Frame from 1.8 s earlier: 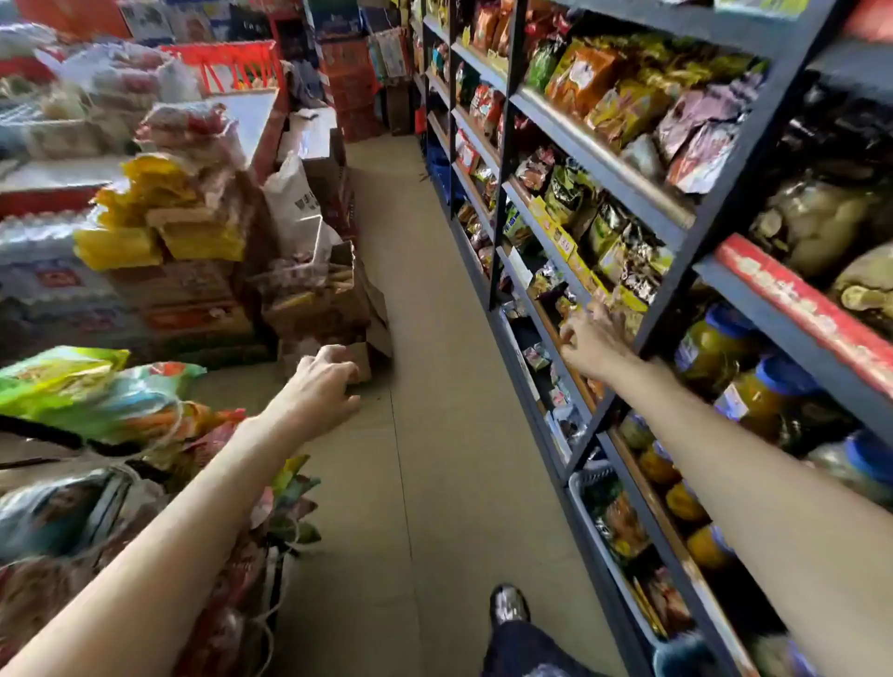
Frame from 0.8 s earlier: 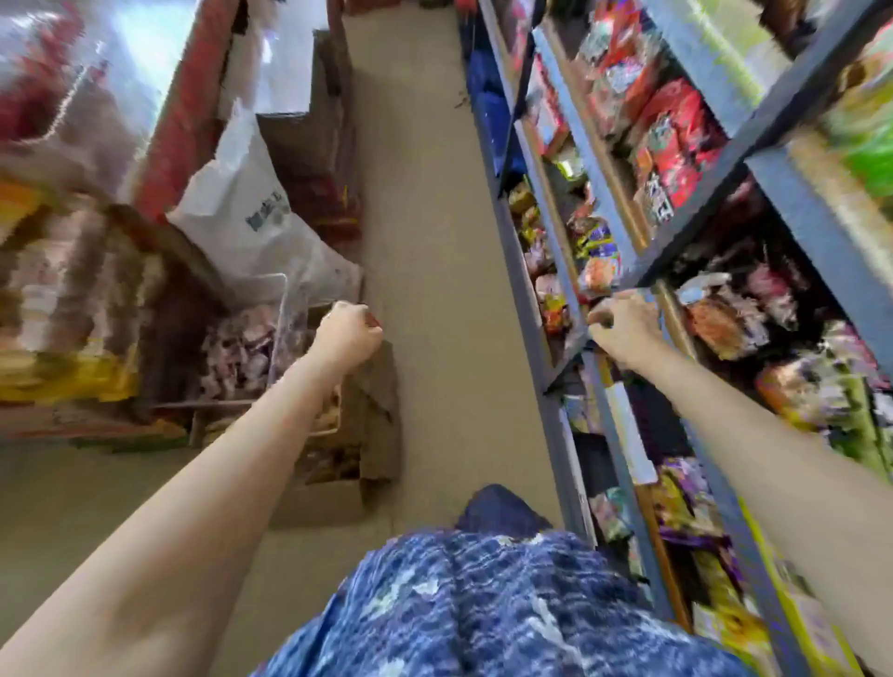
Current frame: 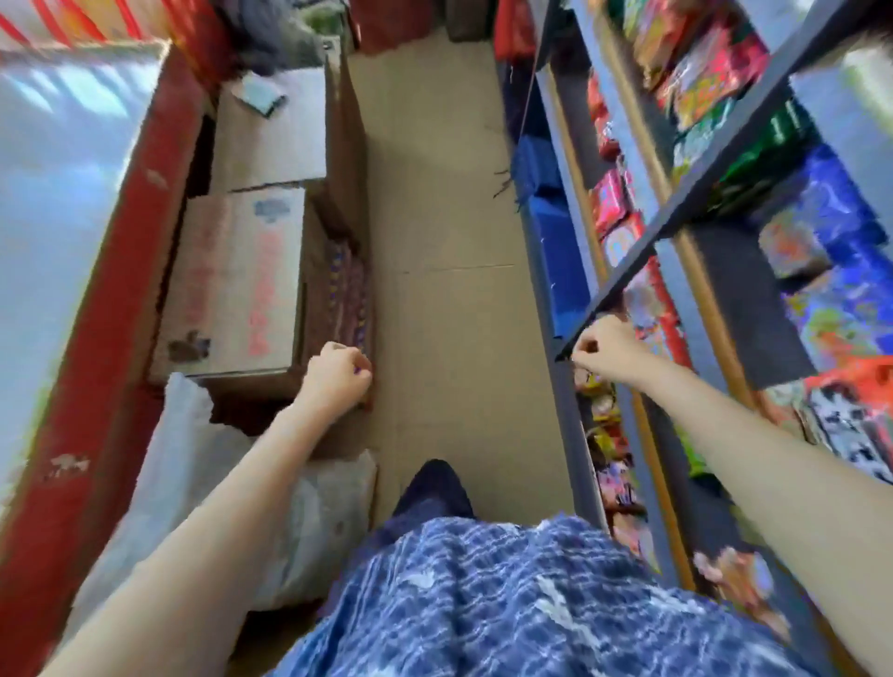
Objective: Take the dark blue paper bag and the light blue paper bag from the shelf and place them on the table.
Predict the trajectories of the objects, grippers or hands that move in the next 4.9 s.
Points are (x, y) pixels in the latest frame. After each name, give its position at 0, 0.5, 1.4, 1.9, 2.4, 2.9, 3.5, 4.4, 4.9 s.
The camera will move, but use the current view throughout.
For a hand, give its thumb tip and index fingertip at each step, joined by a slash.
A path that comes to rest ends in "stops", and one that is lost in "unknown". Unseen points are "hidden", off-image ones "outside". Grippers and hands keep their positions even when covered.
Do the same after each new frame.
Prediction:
stack of dark blue paper bags: hidden (533, 113) (533, 113) (533, 113) (533, 113) (542, 105) (541, 92) (543, 89) (536, 78)
left hand: (358, 373)/(367, 369) (378, 75)/(383, 83) outside outside outside (508, 76)/(520, 75) (515, 80)/(516, 84) (514, 78)/(518, 81) (524, 54)/(524, 51)
right hand: (573, 353)/(575, 363) (529, 89)/(529, 97) outside outside (477, 16)/(487, 28) (511, 106)/(531, 105) (532, 80)/(535, 87) (526, 86)/(536, 81) (509, 89)/(528, 82)

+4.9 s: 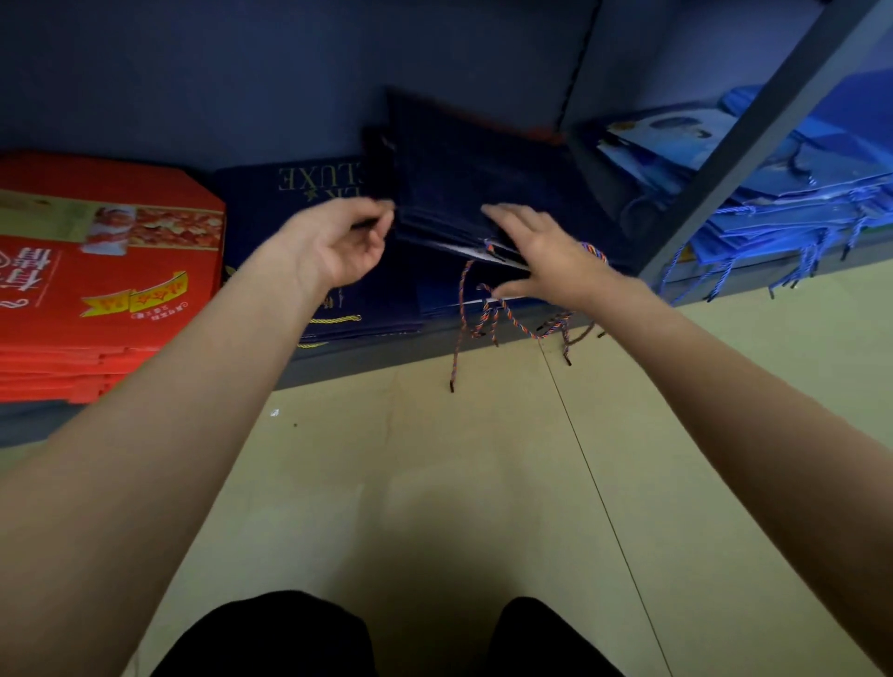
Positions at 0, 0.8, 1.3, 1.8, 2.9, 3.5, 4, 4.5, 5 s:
stack of dark blue paper bags: (495, 181) (509, 179) (500, 168) (495, 170) (480, 203) (496, 191) (500, 195) (474, 285) (628, 284)
single dark blue paper bag: hidden (491, 267) (480, 246) (404, 266) (398, 287) (404, 275) (521, 181) stops
left hand: (387, 212)/(390, 204) (409, 274)/(419, 287) (384, 277)/(380, 260) (286, 301)/(293, 282) (293, 279)/(309, 282) (401, 323)/(419, 303) (379, 266)/(387, 263) (345, 321)/(346, 282) (326, 339)/(359, 329)
right hand: (496, 289)/(486, 217) (532, 207)/(504, 174) (538, 190)/(509, 159) (528, 193)/(500, 165) (508, 235)/(479, 200) (535, 209)/(507, 178) (535, 210)/(507, 192) (546, 351)/(569, 336) (779, 324)/(739, 314)

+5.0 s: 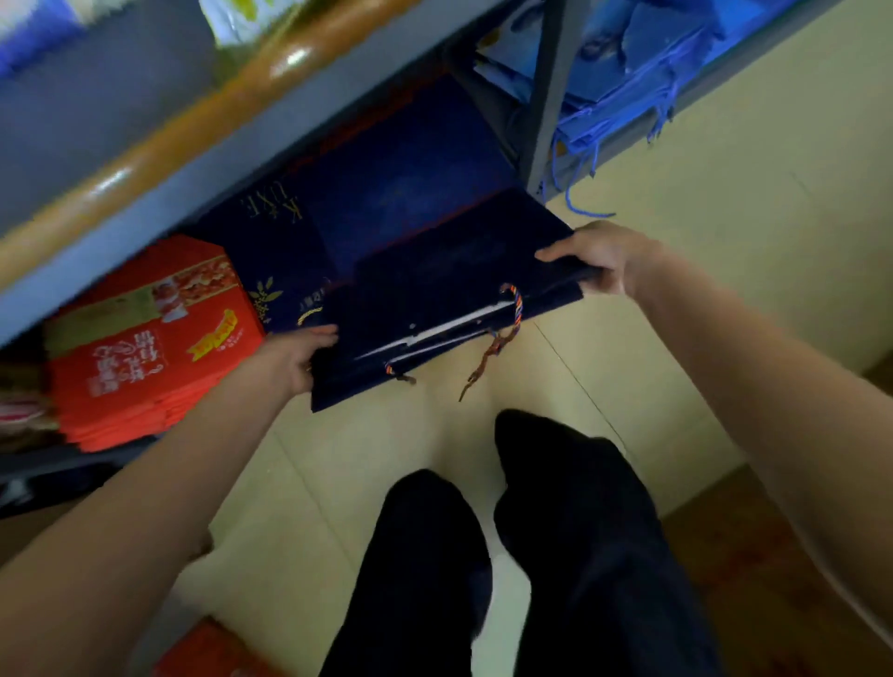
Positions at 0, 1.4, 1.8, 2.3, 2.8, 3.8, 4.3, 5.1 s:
stack of light blue paper bags: (614, 70) (614, 70) (614, 70) (614, 70) (614, 70) (596, 72) (585, 52) (592, 35)

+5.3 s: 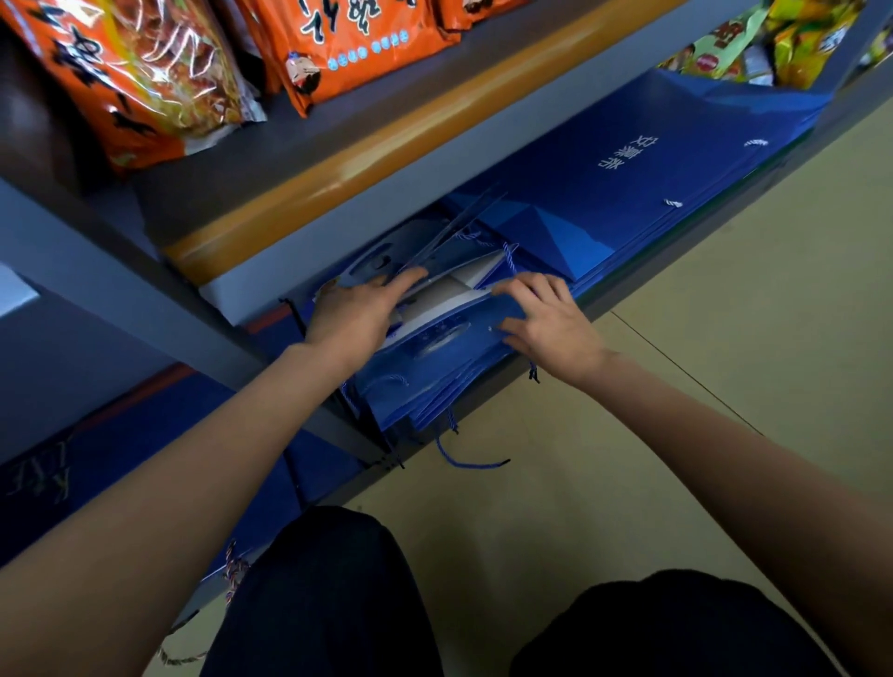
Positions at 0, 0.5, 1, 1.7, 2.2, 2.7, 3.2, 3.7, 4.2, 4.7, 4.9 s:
stack of light blue paper bags: (412, 279) (416, 265) (415, 271) (419, 250) (428, 252) (423, 275) (447, 269) (440, 250) (429, 266) (426, 264) (420, 288)
left hand: (366, 305)/(419, 257) (402, 308)/(424, 239) (371, 309)/(404, 276) (372, 269)/(380, 228) (381, 277)/(386, 242) (429, 316)/(423, 275) (435, 319)/(453, 259) (375, 297)/(388, 250) (369, 298)/(388, 258) (370, 303)/(389, 262) (381, 385)/(405, 332)
right hand: (510, 347)/(511, 332) (489, 258)/(494, 240) (463, 319)/(476, 328) (488, 382)/(465, 346) (489, 241)/(491, 228) (476, 276)/(462, 208) (529, 271)/(558, 212) (545, 301)/(549, 274) (472, 318)/(472, 315) (501, 249)/(510, 238) (545, 240)/(573, 254)

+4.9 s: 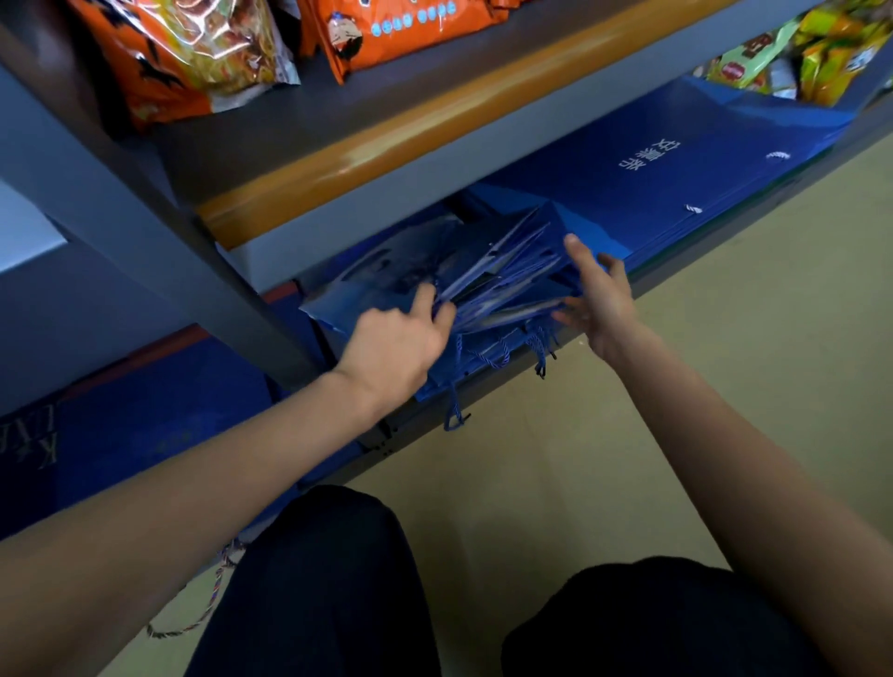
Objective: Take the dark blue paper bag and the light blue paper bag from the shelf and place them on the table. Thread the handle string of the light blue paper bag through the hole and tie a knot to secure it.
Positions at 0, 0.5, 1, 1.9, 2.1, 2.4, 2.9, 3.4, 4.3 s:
stack of light blue paper bags: (446, 272) (444, 308) (516, 285) hidden hidden hidden hidden hidden hidden
left hand: (394, 369)/(422, 317) (463, 401)/(506, 334) (530, 426)/(584, 285) unknown
right hand: (570, 234)/(593, 251) (537, 276)/(549, 285) (671, 212)/(670, 206) unknown

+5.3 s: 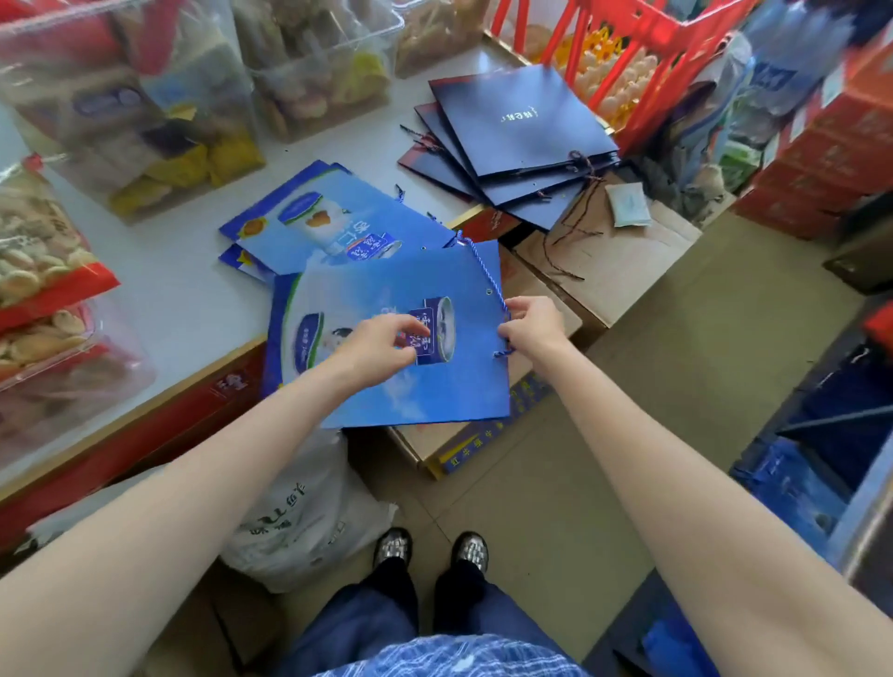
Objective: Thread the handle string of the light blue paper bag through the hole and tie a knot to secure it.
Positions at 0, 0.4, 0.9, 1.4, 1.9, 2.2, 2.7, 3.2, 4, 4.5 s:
single light blue paper bag: (391, 335) (535, 427) (488, 393) (436, 410) (495, 360) (541, 324) (551, 235) (540, 270) (503, 255) (506, 257)
left hand: (409, 347)/(428, 333) (489, 339)/(501, 298) (460, 345)/(494, 309) (439, 316)/(479, 305) (474, 267)/(506, 253) (510, 232)/(536, 219) (520, 199)/(517, 191) (505, 196)/(503, 202) (504, 189)/(511, 184) (499, 208)/(507, 212)
right hand: (504, 333)/(493, 306) (560, 339)/(538, 331) (633, 276)/(628, 268) (654, 169)/(612, 212) (540, 265)/(534, 257) (557, 229)/(560, 223) (556, 188)/(554, 179) (525, 206)/(523, 221) (522, 201)/(531, 219) (537, 192)/(534, 188)

